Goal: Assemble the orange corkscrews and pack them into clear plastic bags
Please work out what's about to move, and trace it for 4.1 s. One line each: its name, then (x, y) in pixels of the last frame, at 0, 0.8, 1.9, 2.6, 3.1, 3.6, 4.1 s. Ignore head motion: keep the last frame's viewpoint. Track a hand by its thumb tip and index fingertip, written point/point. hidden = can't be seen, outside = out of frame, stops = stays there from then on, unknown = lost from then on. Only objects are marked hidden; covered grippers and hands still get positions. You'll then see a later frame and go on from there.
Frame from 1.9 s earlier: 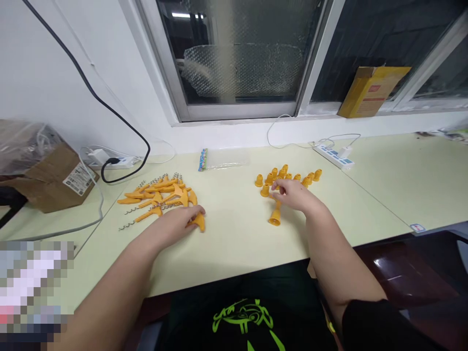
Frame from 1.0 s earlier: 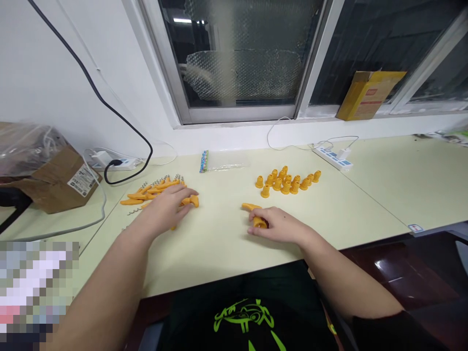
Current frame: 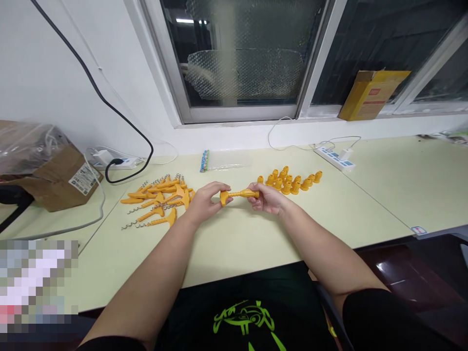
orange T-handle corkscrew: (229, 196) (223, 189) (173, 176) hidden hidden hidden hidden
orange flared corkscrew sleeve: (250, 193) (249, 192) (270, 191) (276, 197) stops
left hand: (232, 200)/(231, 191) (223, 183)/(221, 183) (182, 176)/(180, 172) unknown
right hand: (250, 189)/(250, 192) (247, 198)/(247, 192) (267, 192)/(272, 187) (274, 201)/(280, 192) (268, 184)/(271, 183) (266, 193)/(266, 187) (266, 195)/(267, 189)

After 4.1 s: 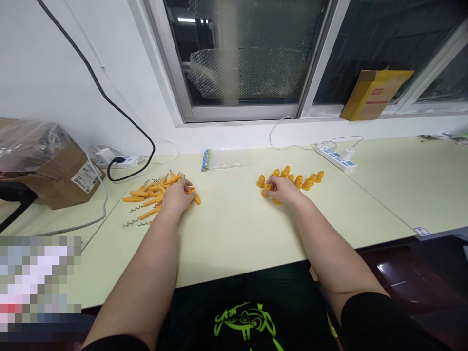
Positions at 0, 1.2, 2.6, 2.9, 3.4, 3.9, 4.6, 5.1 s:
orange T-handle corkscrew: (187, 191) (181, 178) (220, 191) (225, 198) (218, 191) (219, 194) (234, 185) (233, 186)
orange flared corkscrew sleeve: (266, 191) (270, 178) (244, 192) (246, 201) (238, 196) (239, 196) (239, 197) (237, 200)
left hand: (192, 196)/(192, 188) (172, 167)/(165, 172) (237, 194)/(224, 190) (239, 203)/(230, 197) (231, 193)/(222, 192) (229, 190)/(219, 184) (206, 192)/(204, 187) (201, 194)/(198, 186)
right hand: (267, 194)/(268, 188) (267, 180)/(268, 175) (238, 197)/(240, 193) (239, 193)/(240, 204) (239, 202)/(239, 195) (238, 200)/(239, 194) (242, 206)/(233, 200) (271, 178)/(270, 179)

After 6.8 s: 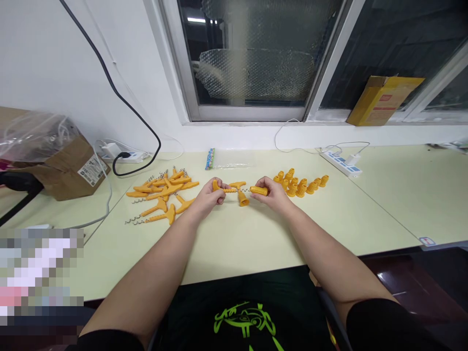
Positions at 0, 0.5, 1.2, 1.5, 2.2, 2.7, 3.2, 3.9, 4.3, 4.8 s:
orange flared corkscrew sleeve: (259, 190) (251, 197) (251, 196) (248, 193) (252, 196) (223, 204) stops
orange T-handle corkscrew: (184, 204) (184, 204) (184, 204) (184, 204) (184, 204) (184, 204) (184, 204) (201, 199) (198, 178) (220, 186)
orange flared corkscrew sleeve: (266, 182) (266, 182) (266, 182) (266, 182) (266, 182) (266, 182) (264, 187) (263, 189) (260, 185) (254, 190)
left hand: (225, 196)/(219, 186) (241, 196)/(228, 192) (243, 199)/(226, 193) (240, 195)/(222, 190) (243, 200)/(230, 188) (223, 182)/(213, 181) (223, 193)/(217, 181) (201, 206)/(205, 198) (194, 173)/(195, 166) (217, 182)/(217, 175)
right hand: (251, 196)/(257, 190) (245, 200)/(245, 196) (245, 198)/(244, 193) (248, 195)/(249, 192) (250, 189)/(250, 194) (255, 191)/(255, 184) (260, 192)/(258, 182) (261, 195)/(259, 186) (255, 190)/(255, 183) (248, 197)/(251, 189)

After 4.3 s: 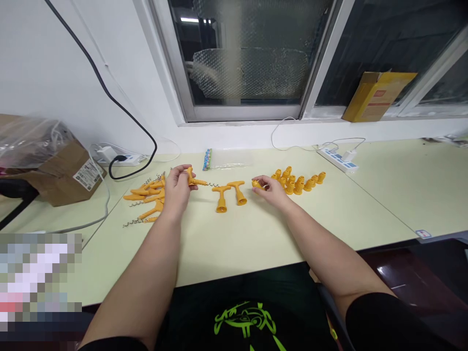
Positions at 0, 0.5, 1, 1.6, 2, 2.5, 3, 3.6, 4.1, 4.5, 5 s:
orange T-handle corkscrew: (195, 179) (218, 187) (224, 191) (228, 196) (227, 195) (248, 186) (246, 186) (247, 180) stops
orange flared corkscrew sleeve: (257, 184) (251, 190) (248, 191) (251, 199) (247, 197) (261, 188) (249, 197) (258, 186) (253, 190) (252, 191) (250, 193)
orange T-handle corkscrew: hidden hidden hidden hidden hidden hidden (173, 182) (197, 177) (212, 186) (217, 187) (213, 183)
orange flared corkscrew sleeve: hidden (274, 180) (274, 180) (274, 180) (274, 180) (274, 180) (274, 180) (269, 182) (260, 192) (258, 193) (258, 189)
left hand: (191, 174)/(192, 167) (214, 183)/(215, 175) (237, 194)/(225, 182) (244, 202)/(235, 190) (240, 198)/(233, 187) (186, 191)/(179, 182) (178, 191)/(178, 183) (202, 182)/(206, 175) (222, 199)/(216, 192) (229, 207)/(221, 195) (222, 197)/(214, 189)
right hand: (253, 189)/(253, 182) (246, 196)/(249, 189) (245, 197)/(245, 190) (245, 193)/(249, 199) (245, 198)/(247, 195) (258, 193)/(260, 191) (250, 203)/(247, 197) (264, 188)/(265, 179) (254, 195)/(251, 189) (253, 197)/(249, 190) (257, 195)/(251, 186)

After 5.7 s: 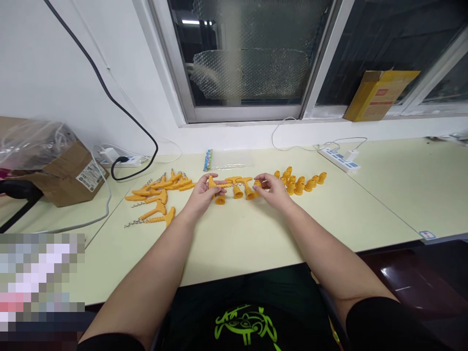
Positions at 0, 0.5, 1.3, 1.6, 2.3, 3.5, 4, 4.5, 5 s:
orange T-handle corkscrew: (163, 218) (163, 218) (163, 218) (163, 218) (163, 218) (163, 218) (163, 218) (184, 222) (220, 179)
orange T-handle corkscrew: (216, 183) (223, 188) (228, 195) (221, 190) (229, 197) (263, 180) stops
orange flared corkscrew sleeve: (258, 183) (248, 190) (250, 197) (246, 190) (252, 197) (272, 188) (269, 195) stops
orange flared corkscrew sleeve: hidden (282, 183) (282, 183) (282, 183) (282, 183) hidden (283, 184) (279, 177) (254, 188)
left hand: (221, 187)/(216, 177) (230, 192)/(225, 182) (242, 200)/(227, 192) (238, 193)/(220, 186) (241, 202)/(230, 196) unknown
right hand: (255, 187)/(255, 181) (248, 195)/(246, 188) (246, 187)/(246, 196) (247, 196)/(248, 187) (248, 185)/(250, 198) (268, 193)/(274, 192) (285, 181)/(286, 179) (274, 179)/(275, 176) (249, 192)/(251, 186)

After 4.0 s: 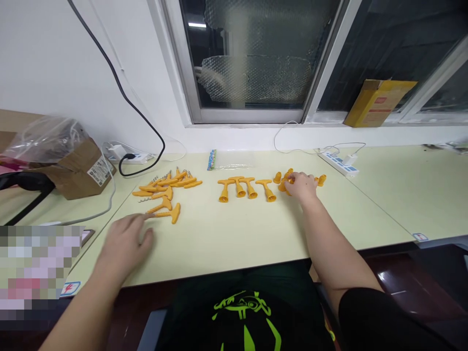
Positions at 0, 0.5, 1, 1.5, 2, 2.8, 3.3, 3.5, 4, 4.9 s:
orange T-handle corkscrew: (168, 214) (189, 217) (225, 178) (222, 182) (227, 189) (227, 187) (229, 189) (230, 190) (217, 177) (214, 189)
orange flared corkscrew sleeve: (284, 184) (280, 177) (257, 186) (258, 185) (249, 193) (248, 188) (248, 190) (251, 197) (236, 183) (210, 201)
left hand: (149, 227)/(150, 216) (191, 216)/(196, 212) (230, 176)/(224, 175) (226, 179)/(222, 180) (240, 189)/(234, 186) (242, 189)/(227, 186) unknown
right hand: (286, 181)/(287, 180) (275, 179)/(277, 176) (251, 191)/(253, 185) (252, 191)/(252, 184) (249, 196)/(245, 191) (248, 191)/(249, 187) (246, 195)/(249, 188) (246, 192)/(250, 195) (253, 189)/(255, 186) (287, 178)/(288, 178)

